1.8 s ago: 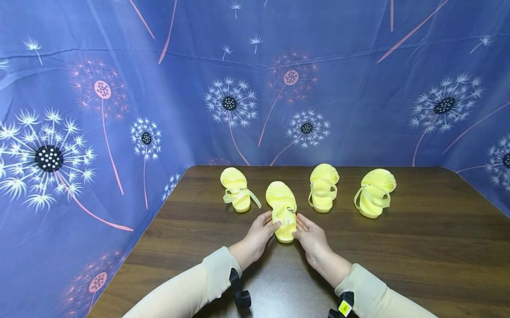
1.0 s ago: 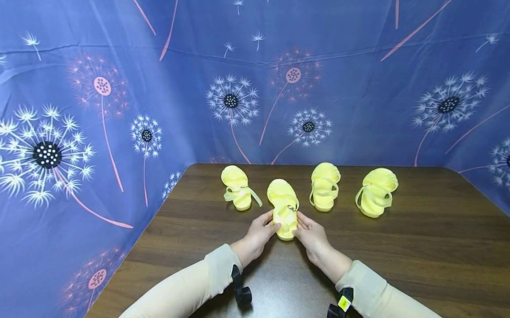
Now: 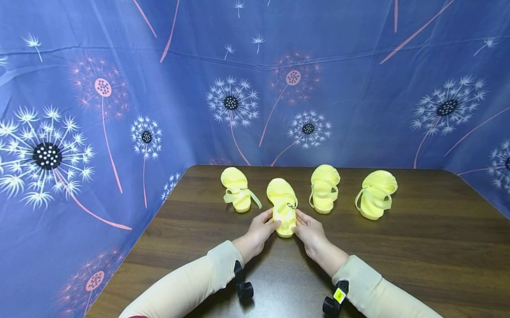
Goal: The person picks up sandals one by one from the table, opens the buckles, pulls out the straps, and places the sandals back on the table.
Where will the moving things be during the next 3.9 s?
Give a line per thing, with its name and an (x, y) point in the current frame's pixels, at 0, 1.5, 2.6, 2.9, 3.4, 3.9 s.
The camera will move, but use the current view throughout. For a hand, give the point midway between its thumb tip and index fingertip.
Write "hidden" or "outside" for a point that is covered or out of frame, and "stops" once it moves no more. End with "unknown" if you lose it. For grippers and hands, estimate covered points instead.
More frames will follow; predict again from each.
left hand: (283, 216) (283, 212) (283, 209) (283, 209) stops

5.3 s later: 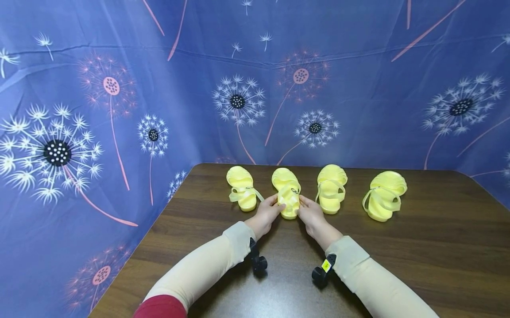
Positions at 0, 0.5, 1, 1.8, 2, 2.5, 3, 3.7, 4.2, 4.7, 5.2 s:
left hand: (288, 200) (288, 198) (288, 197) (288, 195) (287, 195) (287, 195) (285, 194) (282, 193) (275, 190) (265, 188) (252, 184)
right hand: (305, 205) (304, 202) (303, 200) (303, 199) (303, 199) (303, 200) (303, 200) (305, 189) (298, 181) (287, 176) (274, 181)

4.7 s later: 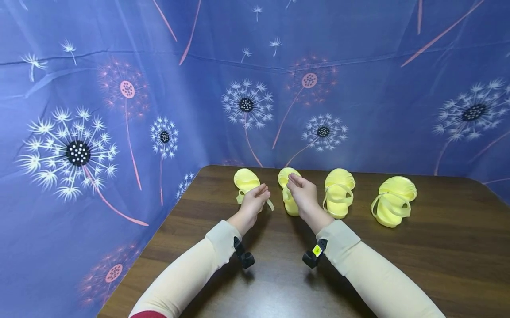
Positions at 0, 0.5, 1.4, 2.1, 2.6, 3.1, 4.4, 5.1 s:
yellow sandal: (248, 187) (248, 187) (248, 187) (250, 191) (250, 192) (250, 195) (251, 205) (250, 211)
left hand: (272, 190) (259, 186) (243, 187) (248, 197) (248, 199) (250, 204) (251, 217) (250, 225)
right hand: (295, 179) (281, 183) (269, 191) (263, 199) (263, 203) (263, 207) (265, 218) (266, 225)

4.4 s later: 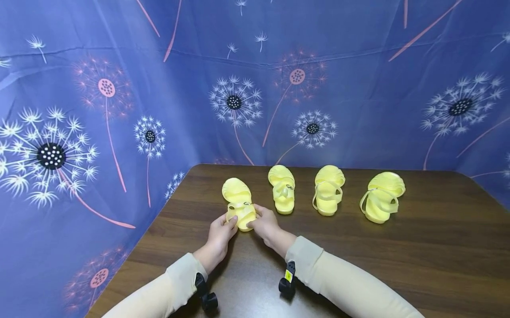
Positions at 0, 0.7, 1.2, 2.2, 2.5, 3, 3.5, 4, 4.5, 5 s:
yellow sandal: (240, 204) (239, 210) (240, 213) stops
left hand: (240, 216) (239, 224) (240, 228) (236, 212) (249, 213) (258, 215) stops
right hand: (254, 217) (255, 224) (257, 228) (264, 218) (266, 217) (262, 219) stops

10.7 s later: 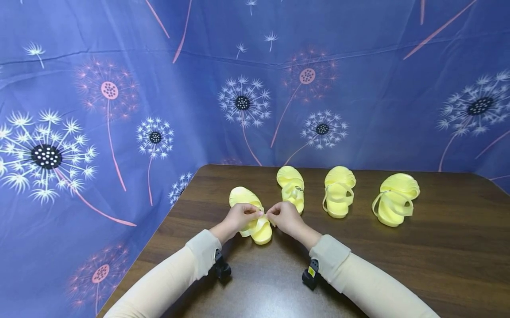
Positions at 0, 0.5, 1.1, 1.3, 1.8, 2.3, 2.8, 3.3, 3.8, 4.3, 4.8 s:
right hand: (273, 218) (272, 222) (270, 218) (271, 219) (274, 222) (273, 219) (274, 222) (272, 219) (270, 215) (268, 211) (266, 209)

